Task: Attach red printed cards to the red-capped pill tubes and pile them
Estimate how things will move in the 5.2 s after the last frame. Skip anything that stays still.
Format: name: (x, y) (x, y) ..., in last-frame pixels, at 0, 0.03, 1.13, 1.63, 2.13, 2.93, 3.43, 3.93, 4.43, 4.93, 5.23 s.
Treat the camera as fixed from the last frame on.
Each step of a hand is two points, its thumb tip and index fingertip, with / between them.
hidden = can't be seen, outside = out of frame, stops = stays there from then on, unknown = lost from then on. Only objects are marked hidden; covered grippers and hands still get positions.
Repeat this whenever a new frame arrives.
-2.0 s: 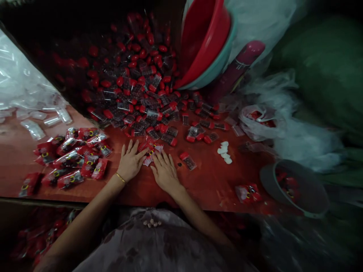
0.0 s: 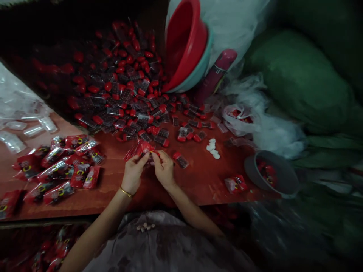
red-capped pill tube: (180, 160) (180, 160) (180, 173) (171, 175) (174, 165) (178, 162) stops
red printed card sleeve: (148, 152) (149, 152) (162, 161) (163, 164) (170, 150) (146, 155) (133, 166) (122, 175) (130, 170) (151, 171) (156, 158)
left hand: (151, 154)/(150, 153) (152, 154)/(150, 153) (161, 153)/(158, 159) (164, 159)/(162, 163) (171, 165)/(168, 162) (140, 153)/(144, 159) (132, 169)/(131, 166) (94, 171)/(102, 190) (126, 176)/(126, 164) (149, 168)/(148, 170) (154, 160)/(152, 162)
right hand: (155, 153)/(151, 159) (154, 153)/(151, 158) (187, 172)/(179, 170) (177, 174)/(171, 173) (178, 166)/(174, 163) (159, 173)/(161, 165) (149, 176)/(148, 178) (123, 184)/(123, 168) (135, 171)/(133, 172) (154, 168)/(156, 175) (162, 166)/(158, 167)

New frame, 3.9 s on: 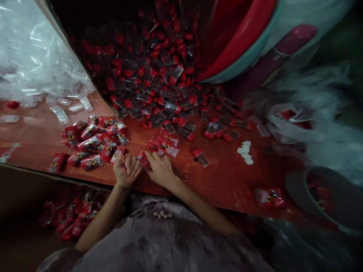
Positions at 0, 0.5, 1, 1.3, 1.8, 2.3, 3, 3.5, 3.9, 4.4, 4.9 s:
red-capped pill tube: (200, 158) (200, 158) (200, 158) (200, 158) (200, 158) (201, 158) (208, 161) (194, 170) (191, 167) (191, 164) (191, 161)
red printed card sleeve: (143, 159) (154, 154) (174, 159) (181, 148) (181, 155) (178, 150) (178, 153) (178, 153) (178, 155) (181, 149) (182, 147)
left hand: (122, 149)/(127, 167) (149, 160)/(150, 149) (174, 156)/(172, 158) (180, 149)/(176, 152) (184, 156)/(178, 158) (180, 145)/(175, 151) (178, 146)/(174, 152) (177, 145)/(178, 152) (181, 149)/(177, 155) (191, 157)/(180, 151) (191, 154)/(185, 154)
right hand: (144, 167)/(145, 152) (159, 157)/(156, 157) (179, 157)/(178, 164) (187, 156)/(181, 158) (186, 156)/(183, 163) (201, 161)/(207, 152) (217, 162)/(206, 165) (201, 179)/(197, 167) (196, 175)/(193, 165) (195, 172)/(193, 161) (195, 169)/(195, 158)

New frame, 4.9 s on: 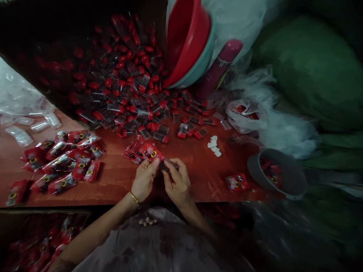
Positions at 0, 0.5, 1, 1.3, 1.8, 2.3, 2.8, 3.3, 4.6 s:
red-capped pill tube: (162, 164) (157, 162) (155, 159) (147, 156) hidden hidden hidden hidden hidden
red printed card sleeve: (151, 153) (147, 151) (144, 149) (142, 152) hidden hidden hidden hidden hidden
red-capped pill tube: hidden hidden hidden hidden (161, 131) (169, 153) (175, 152) stops
red printed card sleeve: hidden hidden hidden hidden hidden (148, 153) (144, 152) (143, 147) (146, 151)
left hand: (159, 159)/(157, 158) (158, 154)/(160, 157) (153, 154)/(157, 155) (150, 160)/(152, 162) (67, 145)/(73, 147) (145, 155)/(146, 148) (140, 153)/(144, 150) (143, 150)/(138, 138) (146, 149)/(145, 150)
right hand: (167, 172)/(163, 161) (162, 168)/(159, 159) (161, 168)/(159, 162) (150, 164)/(151, 166) (161, 141)/(156, 137) (169, 159)/(166, 154) (157, 158)/(153, 156) (150, 146)/(148, 154) (157, 149)/(154, 151)

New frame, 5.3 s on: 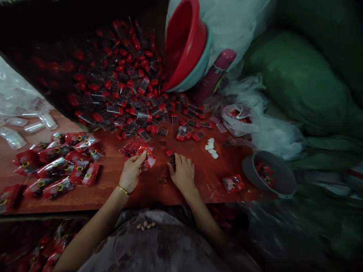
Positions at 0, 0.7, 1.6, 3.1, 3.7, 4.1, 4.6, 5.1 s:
red-capped pill tube: (171, 159) (167, 178) (166, 173) (161, 171) (157, 169) (157, 167) (154, 165) (148, 162)
left hand: (148, 152)/(145, 160) (157, 157)/(155, 159) (162, 164)/(158, 162) (162, 168)/(161, 166) (157, 161)/(159, 160) (169, 172)/(168, 164) (155, 159)/(160, 158) (153, 163)/(159, 175)
right hand: (169, 163)/(175, 153) (167, 183)/(168, 186) (164, 176)/(164, 178) (157, 172)/(157, 172) (153, 173)/(153, 170) (156, 172)/(155, 166) (156, 171)/(154, 171) (153, 169)/(156, 173)

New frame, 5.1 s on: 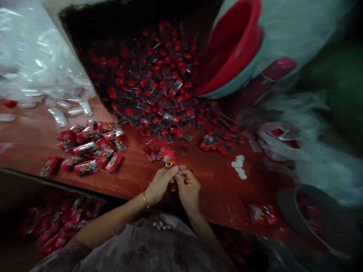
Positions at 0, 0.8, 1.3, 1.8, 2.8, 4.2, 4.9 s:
red-capped pill tube: hidden (207, 141) (191, 161) (195, 162) (194, 165) (186, 175) (187, 168)
red printed card sleeve: hidden hidden (164, 153) (169, 147) (169, 158) (174, 156) (174, 152)
left hand: (177, 166)/(180, 179) (105, 135)/(113, 128) (163, 154)/(165, 150) (167, 153)/(165, 143) (173, 153)/(167, 155) (184, 166)/(177, 160) (179, 162)/(180, 165)
right hand: (174, 172)/(176, 177) (201, 144)/(208, 136) (185, 165)/(189, 156) (173, 152)/(167, 157) (202, 165)/(187, 156) (182, 177)/(184, 168) (184, 170)/(188, 159)

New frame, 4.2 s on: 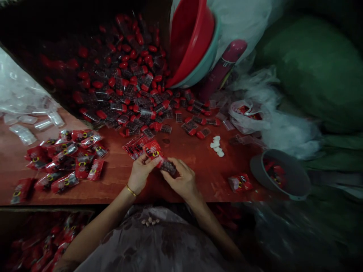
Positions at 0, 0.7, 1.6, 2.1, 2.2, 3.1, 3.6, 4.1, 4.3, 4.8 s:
red-capped pill tube: (167, 166) (166, 160) (154, 156) (150, 156) (149, 157) (144, 160) hidden hidden hidden hidden
red printed card sleeve: (153, 151) (154, 147) (143, 147) (141, 149) (139, 154) (138, 157) hidden hidden hidden hidden
red-capped pill tube: hidden hidden hidden hidden hidden hidden (183, 125) (174, 141) (176, 142) (176, 142)
red-capped pill tube: hidden hidden hidden hidden hidden hidden (198, 126) (190, 146) stops
left hand: (162, 158)/(157, 154) (157, 156)/(160, 159) (154, 152)/(158, 152) (145, 152)/(152, 156) (146, 153)/(153, 158) (149, 156)/(154, 160) (75, 138)/(94, 134) (146, 151)/(148, 148) (146, 149)/(146, 143) (147, 148)/(150, 142)
right hand: (164, 169)/(164, 160) (164, 162)/(166, 151) (158, 161)/(159, 161) (154, 158)/(156, 162) (154, 158)/(156, 160) (145, 160)/(152, 167) (181, 129)/(185, 121) (165, 152)/(166, 144) (157, 155)/(156, 150) (154, 148)/(154, 148)

